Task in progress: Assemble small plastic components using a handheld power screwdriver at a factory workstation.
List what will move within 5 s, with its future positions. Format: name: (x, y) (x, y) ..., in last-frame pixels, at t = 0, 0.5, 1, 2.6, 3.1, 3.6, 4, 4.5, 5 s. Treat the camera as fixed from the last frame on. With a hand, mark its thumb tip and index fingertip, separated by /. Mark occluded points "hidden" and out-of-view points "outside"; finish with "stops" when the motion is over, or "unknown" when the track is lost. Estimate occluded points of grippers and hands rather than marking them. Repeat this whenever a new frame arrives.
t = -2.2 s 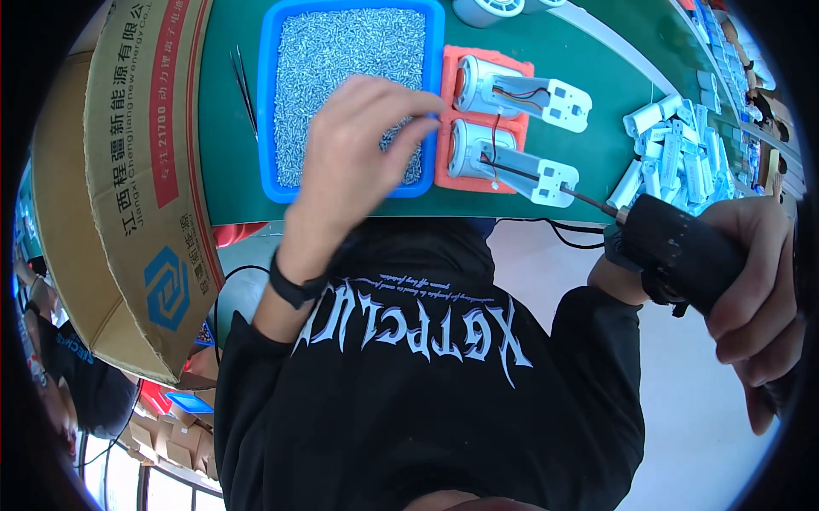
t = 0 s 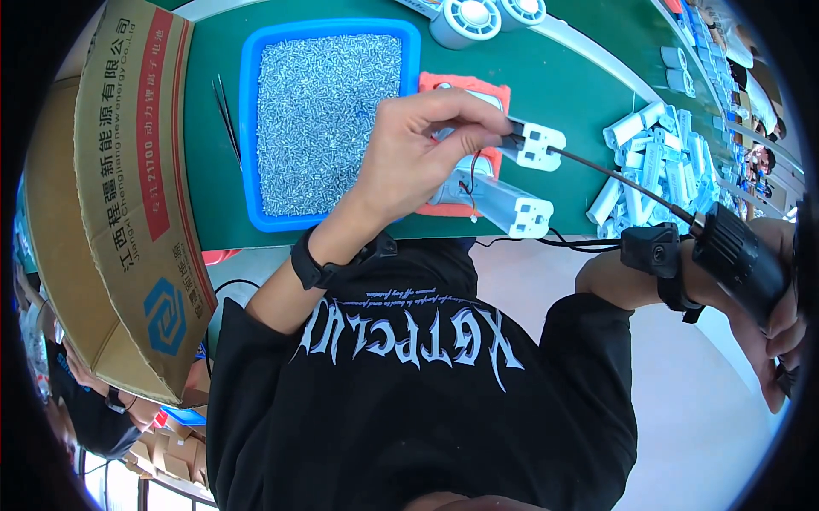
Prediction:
black electric screwdriver: hidden (744, 239) hidden hidden hidden (734, 216) (732, 215) (725, 209) (714, 209)
light blue handheld fan body: (512, 135) (511, 135) (504, 132) (509, 131) (502, 121) (499, 120) (495, 120) stops
left hand: (488, 139)/(503, 128) (487, 138)/(500, 131) (446, 120)/(456, 111) (467, 128)/(483, 118) (459, 118)/(490, 112) (463, 123)/(484, 111) (457, 125)/(479, 109) (455, 124)/(479, 108) (450, 131)/(471, 113)

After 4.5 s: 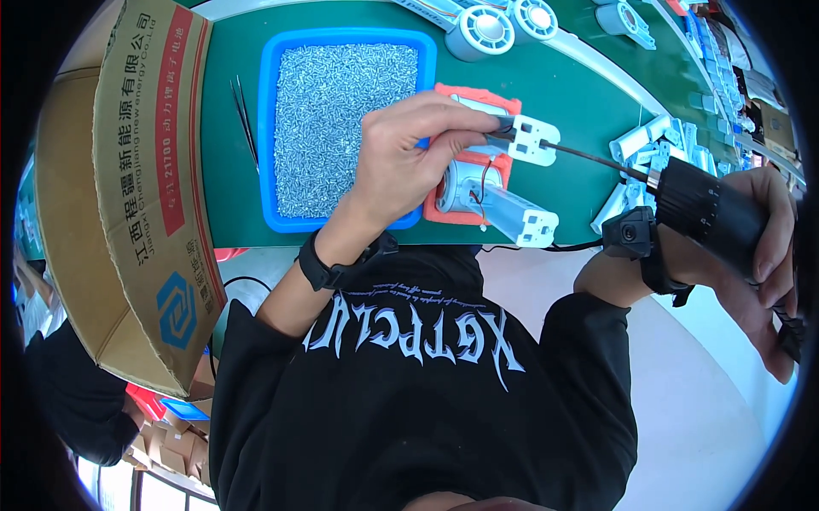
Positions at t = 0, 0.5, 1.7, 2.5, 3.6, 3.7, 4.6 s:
black electric screwdriver: (723, 222) (712, 222) (691, 208) (720, 221) (694, 236) (687, 239) hidden
left hand: (468, 134)/(491, 120) (463, 140)/(484, 124) (460, 119)/(466, 107) (474, 132)/(482, 119) (473, 150)/(492, 116) (470, 150)/(490, 119) (465, 147)/(480, 110)

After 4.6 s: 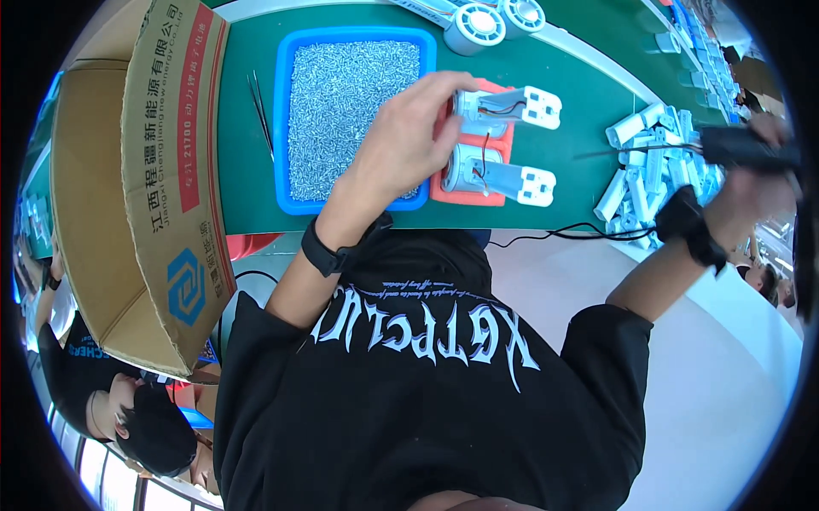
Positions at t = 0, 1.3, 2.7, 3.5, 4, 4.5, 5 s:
black electric screwdriver: hidden (568, 135) (586, 123) stops
light blue handheld fan body: (461, 23) (461, 23) (451, 17) (525, 86) (510, 98) (509, 102) (525, 107)
light blue handheld fan body: (516, 14) (516, 14) (516, 14) (516, 14) (490, 6) (617, 164) (487, 188)
round fan head with wires: hidden hidden hidden (603, 5) (570, 50) stops

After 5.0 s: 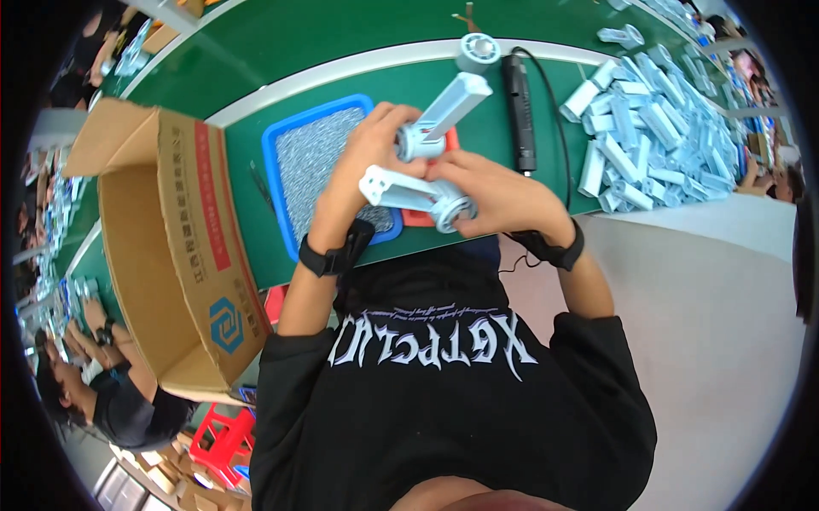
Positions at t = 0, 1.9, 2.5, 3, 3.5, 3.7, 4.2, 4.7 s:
light blue handheld fan body: (435, 121) hidden (408, 137) (409, 134) stops
round fan head with wires: hidden hidden hidden hidden outside outside outside (395, 59)
round fan head with wires: hidden hidden hidden hidden outside outside outside (424, 72)
left hand: (417, 165)/(416, 122) (418, 167)/(408, 122) (404, 172)/(391, 128) (397, 171)/(391, 120) outside outside outside (386, 101)/(398, 46)
right hand: (456, 219)/(430, 171) (355, 86)/(365, 57) (506, 439)/(447, 325) (303, 427)/(256, 308) outside outside outside (431, 111)/(411, 74)

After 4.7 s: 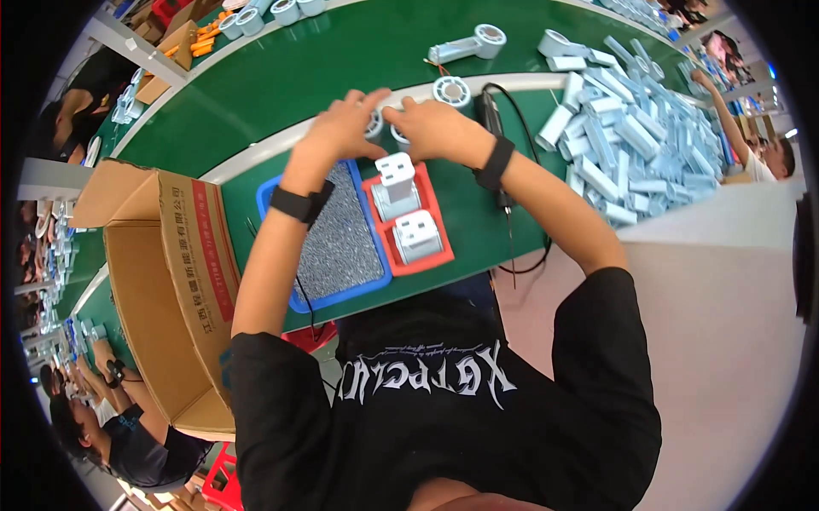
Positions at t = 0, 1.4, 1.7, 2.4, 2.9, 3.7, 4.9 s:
black electric screwdriver: (494, 143) (564, 137) (667, 151) (640, 178) (577, 197) (608, 32) (288, 107)
left hand: (373, 151)/(379, 95) (322, 229)/(321, 225) (352, 214)/(353, 204) (419, 248)/(415, 238) (426, 251)/(422, 244) (399, 247)/(390, 246) (467, 80)/(481, 56)
right hand: (415, 158)/(394, 123) (608, 117)/(561, 80) (756, 184)/(727, 83) unknown

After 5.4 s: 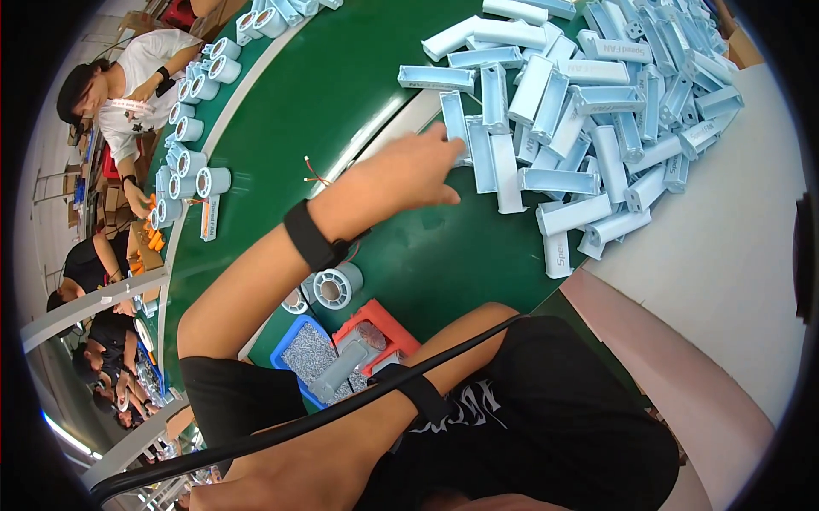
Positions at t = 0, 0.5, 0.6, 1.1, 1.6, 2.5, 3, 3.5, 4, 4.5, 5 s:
black electric screwdriver: hidden hidden hidden hidden hidden (230, 508) (311, 480) (411, 504) (403, 510) (402, 503) (409, 504)
light blue handheld fan body: (388, 367) (388, 367) (388, 367) (388, 367) (388, 367) (388, 367) (388, 367) (397, 382) (390, 388) (390, 388) (410, 383)
light blue handle cover: (371, 176) (428, 199) (443, 257) stops
light blue handle cover: (435, 78) (435, 78) (435, 78) (420, 87) (445, 118) hidden hidden hidden hidden hidden hidden
light blue handle cover: hidden hidden hidden (437, 134) (449, 164) hidden hidden hidden hidden hidden hidden
left hand: (448, 201)/(455, 152) (421, 205)/(417, 172) (417, 142)/(409, 101) (442, 143)/(432, 111) (434, 71)/(426, 62) (129, 421)/(98, 396) (350, 416)/(327, 396) (412, 373)/(387, 365) (373, 378)/(367, 374) (388, 387)/(381, 385) (414, 373)/(401, 377)
right hand: outside outside outside outside outside outside/(202, 482) outside/(192, 503) outside outside outside outside

